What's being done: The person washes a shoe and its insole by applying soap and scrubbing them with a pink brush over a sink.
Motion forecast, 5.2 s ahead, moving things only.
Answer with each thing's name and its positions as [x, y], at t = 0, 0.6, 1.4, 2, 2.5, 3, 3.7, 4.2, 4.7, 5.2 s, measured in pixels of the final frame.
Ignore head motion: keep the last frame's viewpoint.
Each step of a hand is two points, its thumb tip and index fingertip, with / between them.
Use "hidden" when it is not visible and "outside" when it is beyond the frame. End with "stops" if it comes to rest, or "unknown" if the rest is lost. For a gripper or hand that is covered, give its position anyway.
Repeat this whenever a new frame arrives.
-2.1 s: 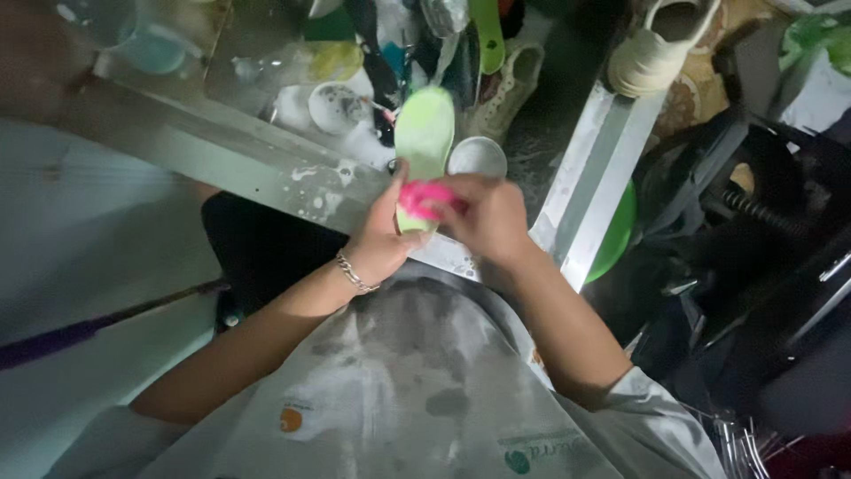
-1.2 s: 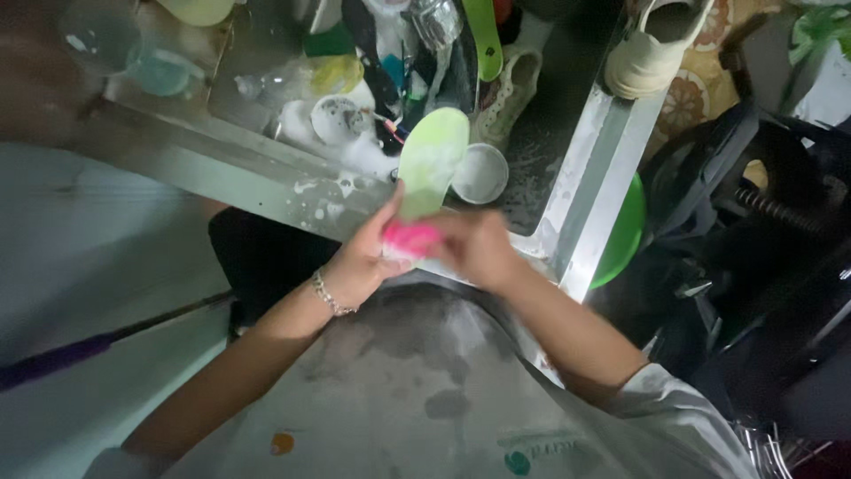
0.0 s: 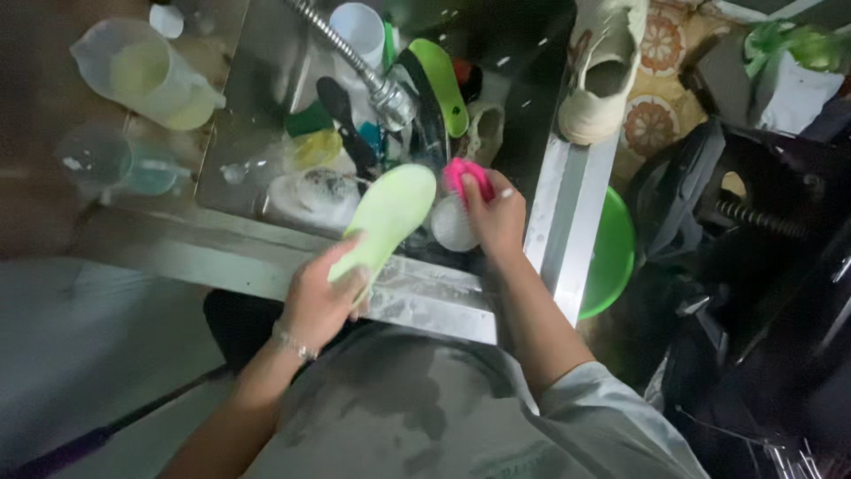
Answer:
light green soapy insole: [383, 226] [355, 172] stops
pink scrub brush: [467, 180] [485, 148] [496, 146] [458, 229] [458, 229] hidden hidden [470, 205] [415, 287] [424, 271]
black sneaker with pale treaded sole: [428, 133] [427, 111] [420, 128] [429, 176] [427, 184] [415, 239] [342, 266] [374, 268] [425, 266] [422, 280]
left hand: [367, 273]/[360, 242] [419, 151]/[419, 144] [411, 148]/[394, 146] [333, 107]/[324, 103] outside [344, 264]/[381, 167] [342, 318]/[283, 246] [380, 316]/[346, 250] [414, 322]/[399, 251] [410, 327]/[398, 258]
right hand: [467, 177]/[475, 177] [481, 150]/[486, 145] [474, 148]/[476, 153] [429, 171]/[434, 189] [438, 186]/[434, 198] [443, 246]/[430, 242] [445, 217]/[448, 216] [480, 213]/[476, 195] [408, 279]/[414, 269] [409, 267]/[423, 264]

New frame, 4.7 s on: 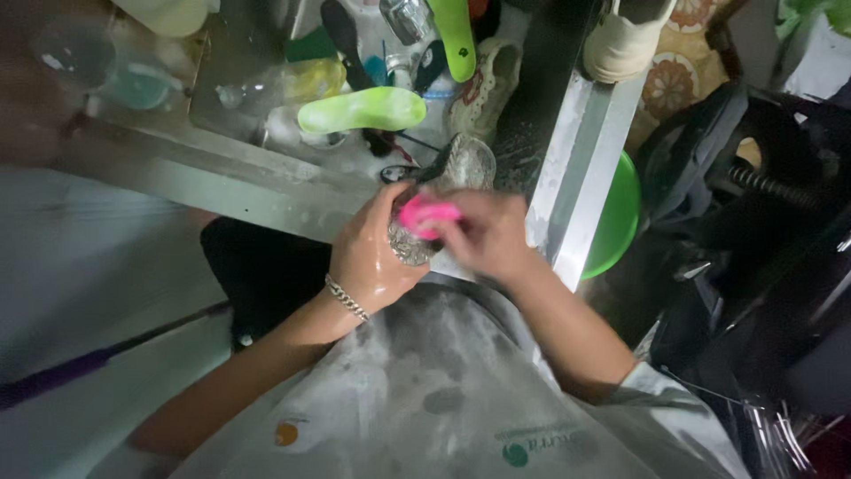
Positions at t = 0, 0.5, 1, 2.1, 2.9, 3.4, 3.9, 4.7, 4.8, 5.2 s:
pink scrub brush: [428, 216] [438, 200] [462, 171] [437, 181] [406, 201] [401, 226] [467, 191] [483, 196] [429, 245] [436, 241]
black sneaker with pale treaded sole: [439, 196] [434, 211] [432, 208] [422, 206] [407, 220] [431, 182] [424, 201] [428, 207] [434, 202] [431, 201]
left hand: [423, 257]/[411, 182] [419, 261]/[409, 190] [417, 257]/[405, 191] [423, 234]/[414, 181] [425, 233]/[405, 168] [430, 232]/[413, 174] [431, 233]/[419, 165] [434, 229]/[416, 175] [441, 242]/[418, 172] [443, 260]/[413, 172]
right hand: [421, 207]/[427, 199] [423, 195]/[437, 194] [438, 182]/[446, 184] [405, 198]/[418, 198] [389, 224]/[401, 209] [392, 226]/[403, 220] [445, 203]/[458, 205] [440, 211]/[449, 210] [411, 243]/[426, 235] [406, 247]/[427, 247]

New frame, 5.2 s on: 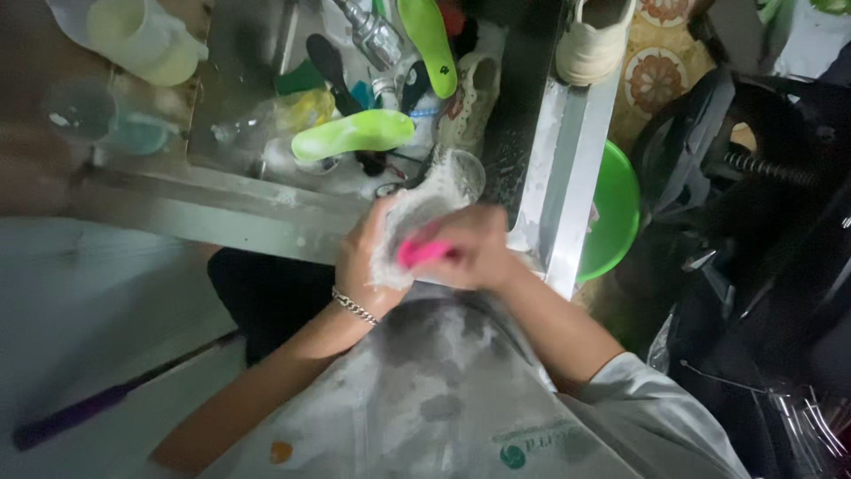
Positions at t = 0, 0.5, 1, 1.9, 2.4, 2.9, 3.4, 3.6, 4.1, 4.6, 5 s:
pink scrub brush: [425, 251] [419, 242] [457, 193] [437, 194] [415, 220] [412, 204] [432, 152] [407, 187] [404, 188] [419, 162] [413, 174]
black sneaker with pale treaded sole: [420, 213] [417, 210] [414, 221] [375, 262] [368, 274] [358, 267] [365, 257] [361, 264] [357, 265] [361, 253] [362, 256]
left hand: [437, 269]/[400, 187] [423, 249]/[403, 190] [416, 255]/[400, 190] [382, 297]/[366, 238] [371, 312]/[349, 257] [347, 309]/[323, 260] [342, 306]/[319, 263] [342, 308]/[319, 265] [339, 303]/[317, 265] stops
right hand: [397, 259]/[418, 258] [405, 248]/[410, 235] [422, 210]/[436, 209] [415, 213]/[424, 211] [393, 222]/[412, 215] [398, 217]/[406, 216] [416, 153]/[436, 152] [388, 205]/[398, 199] [387, 200]/[392, 190] [403, 197]/[415, 189] [408, 165]/[440, 179]

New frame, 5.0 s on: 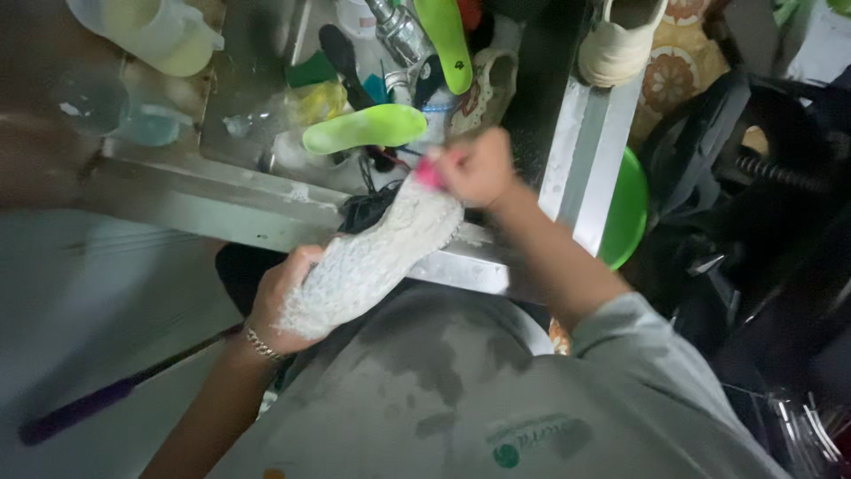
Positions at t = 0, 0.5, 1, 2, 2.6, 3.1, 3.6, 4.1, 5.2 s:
pink scrub brush: [429, 173] [407, 199] [406, 200] [418, 203] [453, 177] [392, 227] [485, 99] hidden [558, 136]
black sneaker with pale treaded sole: [374, 255] [364, 265] [364, 270] [376, 250] [385, 233] [368, 244] [354, 213] [352, 214] [474, 173]
left hand: [347, 298]/[326, 262] [343, 303]/[320, 265] [346, 298]/[320, 262] [372, 290]/[340, 252] [376, 294]/[341, 253] [375, 286]/[340, 243] [335, 290]/[315, 234] [369, 211]/[351, 140] [494, 190]/[485, 95]
right hand: [425, 163]/[456, 179] [409, 181]/[437, 199] [415, 183]/[440, 197] [433, 181]/[450, 203] [451, 177]/[470, 194] [420, 191]/[438, 214] [475, 100]/[491, 114] [450, 185]/[453, 190] [572, 130]/[558, 145]

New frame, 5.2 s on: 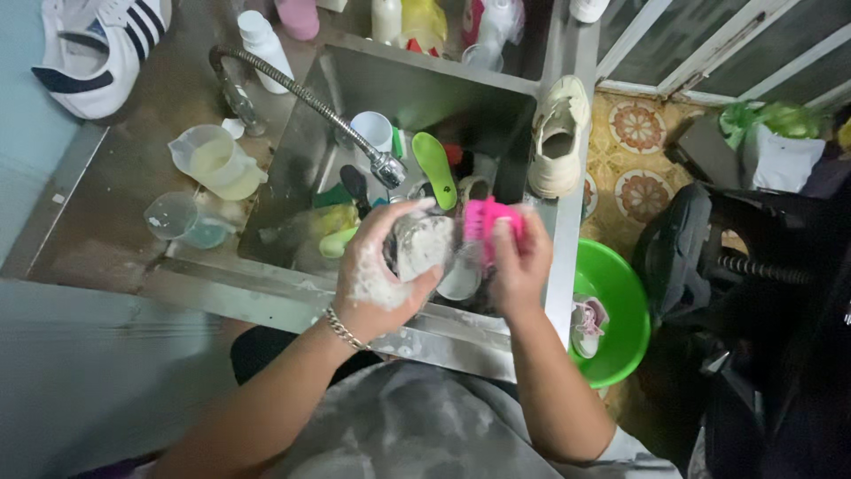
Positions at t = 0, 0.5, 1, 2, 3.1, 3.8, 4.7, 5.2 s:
pink scrub brush: [491, 225] [428, 236] [448, 197] [444, 227] [428, 224] [436, 213] [416, 232] [419, 254]
black sneaker with pale treaded sole: [423, 247] [413, 213] [422, 238] [418, 252] [422, 205] [410, 237] [407, 215] [399, 223]
left hand: [440, 260]/[424, 197] [398, 185]/[426, 199] [414, 177]/[430, 181] [417, 177]/[440, 208] [406, 170]/[423, 199] [389, 170]/[415, 199] [363, 173]/[398, 197] [358, 169]/[393, 193]
right hand: [498, 220]/[494, 231] [434, 234]/[447, 248] [478, 184]/[473, 225] [448, 201]/[486, 237] [457, 209]/[466, 239] [456, 205]/[460, 237] [433, 223]/[434, 262] [436, 245]/[436, 272]

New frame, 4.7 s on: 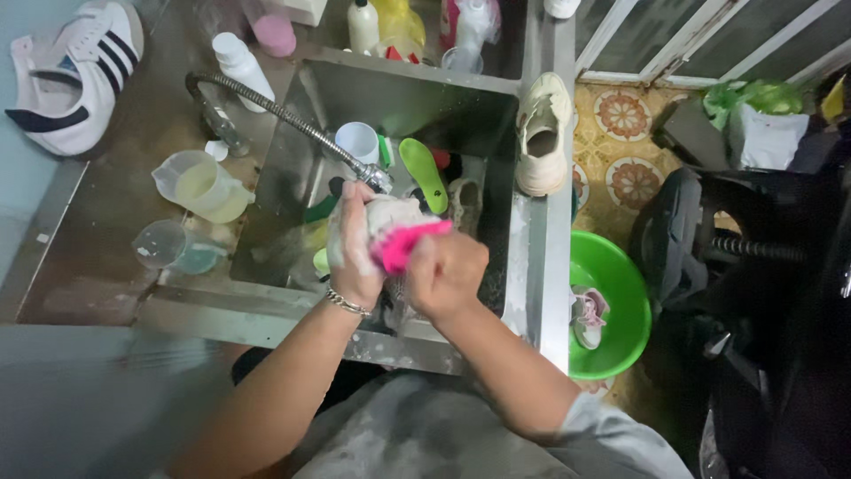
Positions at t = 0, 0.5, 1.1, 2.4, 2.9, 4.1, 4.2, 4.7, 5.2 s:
pink scrub brush: [407, 245] [412, 266] [415, 231] [378, 283] [396, 295] [458, 262] [453, 257] [404, 274] [386, 318]
black sneaker with pale treaded sole: [396, 229] [389, 238] [389, 254] [333, 258] [328, 263] [325, 349] [333, 350] [335, 335] [337, 341]
left hand: [349, 191]/[386, 211] [344, 187]/[380, 208] [351, 192]/[387, 210] [323, 220]/[319, 228] [307, 236]/[307, 238] [287, 392]/[293, 329] [294, 403]/[303, 347] [341, 386]/[310, 339] [345, 380]/[332, 360]
right hand: [423, 235]/[427, 272] [428, 256]/[431, 282] [440, 218]/[439, 257] [385, 273]/[393, 306] [407, 295]/[415, 312] [456, 246]/[465, 260] [452, 250]/[459, 255] [404, 271]/[416, 287] [383, 292]/[418, 310]

